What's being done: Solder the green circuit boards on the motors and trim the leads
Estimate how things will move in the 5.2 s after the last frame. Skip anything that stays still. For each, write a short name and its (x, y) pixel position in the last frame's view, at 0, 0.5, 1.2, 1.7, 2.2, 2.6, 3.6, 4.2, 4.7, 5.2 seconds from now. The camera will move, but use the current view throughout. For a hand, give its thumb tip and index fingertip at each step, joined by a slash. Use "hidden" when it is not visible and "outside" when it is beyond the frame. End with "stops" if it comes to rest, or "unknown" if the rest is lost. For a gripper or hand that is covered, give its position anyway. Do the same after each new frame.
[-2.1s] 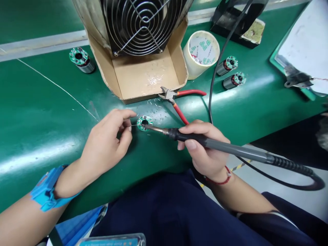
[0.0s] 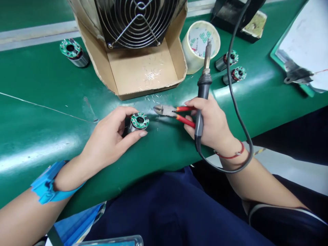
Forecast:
grey soldering iron: (202, 99) (188, 111) (213, 102) (204, 95) (235, 114) (210, 117) (179, 125) (179, 122) (151, 126) (221, 141)
red-handled side cutters: (175, 113) (165, 125) (172, 94) stops
thin solder wire: (49, 108) (49, 108) (49, 108) (49, 108) (49, 108) (49, 108) (49, 108) (49, 108) (49, 108) (52, 79)
motor with green circuit board: (138, 122) (137, 123) outside outside outside outside hidden hidden hidden hidden
motor with green circuit board: (74, 53) (74, 53) (74, 53) (67, 54) (67, 71) (137, 132) (145, 140) (143, 135) (141, 122) (142, 121)
left hand: (139, 129)/(139, 115) (139, 129)/(137, 115) (22, 4)/outside (84, 70)/(72, 55) (86, 87)/(82, 67) (138, 143)/(142, 118) (147, 149)/(158, 122) (144, 143)/(150, 122) (115, 124)/(120, 116) (121, 124)/(134, 109)
right hand: (185, 118)/(179, 105) (177, 125)/(172, 116) (194, 86)/(191, 71) (190, 91)/(192, 73) (204, 97)/(212, 84) (167, 123)/(167, 82) (149, 126)/(134, 100) (148, 131)/(141, 99) (146, 126)/(127, 110) (184, 138)/(181, 127)

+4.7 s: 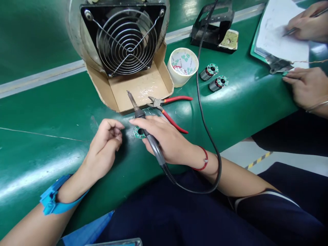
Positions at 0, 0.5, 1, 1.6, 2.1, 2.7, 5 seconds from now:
grey soldering iron: (149, 135) (204, 144) (199, 147) (197, 145) (192, 120) (188, 106) (202, 105)
red-handled side cutters: (166, 107) (166, 107) (166, 107) (166, 107) (166, 107) (169, 117) (169, 103)
thin solder wire: (46, 135) (72, 108) (71, 115) (63, 122) stops
motor with green circuit board: (140, 133) (141, 132) (141, 132) (141, 132) (141, 132) (139, 136) (2, 47)
motor with green circuit board: (219, 83) (219, 83) (219, 83) (219, 83) (219, 83) (219, 83) (183, 118)
left hand: (119, 136)/(123, 128) (124, 136)/(134, 122) (129, 136)/(138, 123) (137, 138)/(143, 125) (139, 139)/(142, 122) (142, 142)/(140, 129) (140, 148)/(142, 125)
right hand: (144, 136)/(128, 124) (175, 143)/(172, 134) (169, 146)/(168, 136) (168, 144)/(167, 137) unknown

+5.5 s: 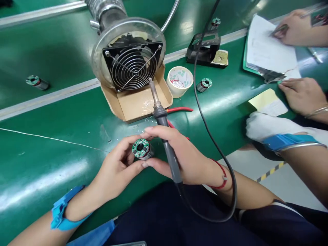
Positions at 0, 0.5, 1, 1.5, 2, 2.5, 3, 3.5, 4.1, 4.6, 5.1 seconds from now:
grey soldering iron: (166, 140) (164, 140) (168, 135) (161, 135) (161, 133) (147, 143) (189, 153) (192, 145) (192, 142) (194, 140) (195, 105)
thin solder wire: (54, 139) (54, 139) (54, 139) (54, 139) (54, 139) (71, 141) (69, 134) (78, 135) (83, 133) stops
motor with green circuit board: (142, 149) (142, 150) (144, 153) (145, 154) (143, 145) (143, 141) (143, 137) stops
left hand: (149, 160)/(145, 140) (148, 159)/(145, 140) (149, 162)/(150, 141) (149, 164)/(151, 141) (143, 152)/(145, 140) (137, 155)/(130, 123) (129, 144)/(133, 144) (131, 143)/(134, 144) (138, 143)/(142, 131) (138, 143)/(142, 132) (136, 143)/(136, 131)
right hand: (145, 164)/(142, 134) (146, 160)/(140, 134) (150, 145)/(145, 126) (147, 142)/(136, 126) (140, 150)/(140, 125) (137, 149)/(127, 143) (163, 148)/(158, 133) (169, 143)/(168, 139) (169, 141)/(167, 138) (177, 135)/(175, 134) (187, 108)/(186, 97)

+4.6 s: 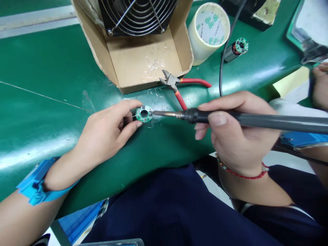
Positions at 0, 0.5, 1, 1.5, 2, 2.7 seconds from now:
grey soldering iron: (241, 120) (238, 66) (243, 107) (221, 104) (247, 69) (207, 93)
red-handled side cutters: (179, 85) (179, 85) (179, 85) (179, 85) (179, 85) (188, 104)
thin solder wire: (46, 97) (46, 97) (52, 97) (57, 97) (63, 108) (63, 108)
left hand: (135, 121)/(142, 106) (133, 121)/(134, 104) (130, 120)/(134, 124) (129, 120)/(135, 124) (134, 121)/(135, 101) (147, 127)/(142, 112)
right hand: (207, 110)/(200, 110) (221, 72)/(228, 49) (207, 104)/(193, 107) (191, 104)/(184, 110) (224, 65)/(225, 44) (189, 110)/(185, 94)

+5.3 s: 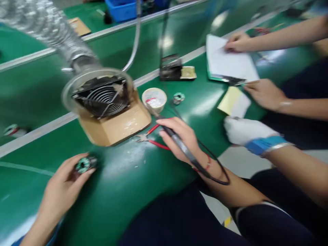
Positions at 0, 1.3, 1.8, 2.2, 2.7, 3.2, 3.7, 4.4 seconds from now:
grey soldering iron: (177, 140) (147, 161) (143, 162) (137, 158) (170, 166) (171, 161) (170, 162) (163, 127)
motor with green circuit board: hidden (131, 176) (133, 175) (130, 157) (129, 159) (129, 159) (132, 157) (131, 157)
right hand: (160, 133)/(153, 124) (131, 166)/(116, 151) (131, 170)/(117, 157) (133, 160)/(120, 148) (152, 165)/(147, 154) (153, 162)/(149, 158) (151, 163)/(148, 158) (158, 131)/(152, 120)

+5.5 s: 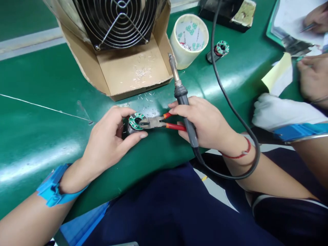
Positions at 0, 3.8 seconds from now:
grey soldering iron: (184, 109) (159, 119)
red-handled side cutters: (164, 122) (170, 87)
left hand: (142, 130)/(136, 115) (147, 127)/(152, 127)
right hand: (177, 125)/(167, 113) (152, 125)/(147, 100)

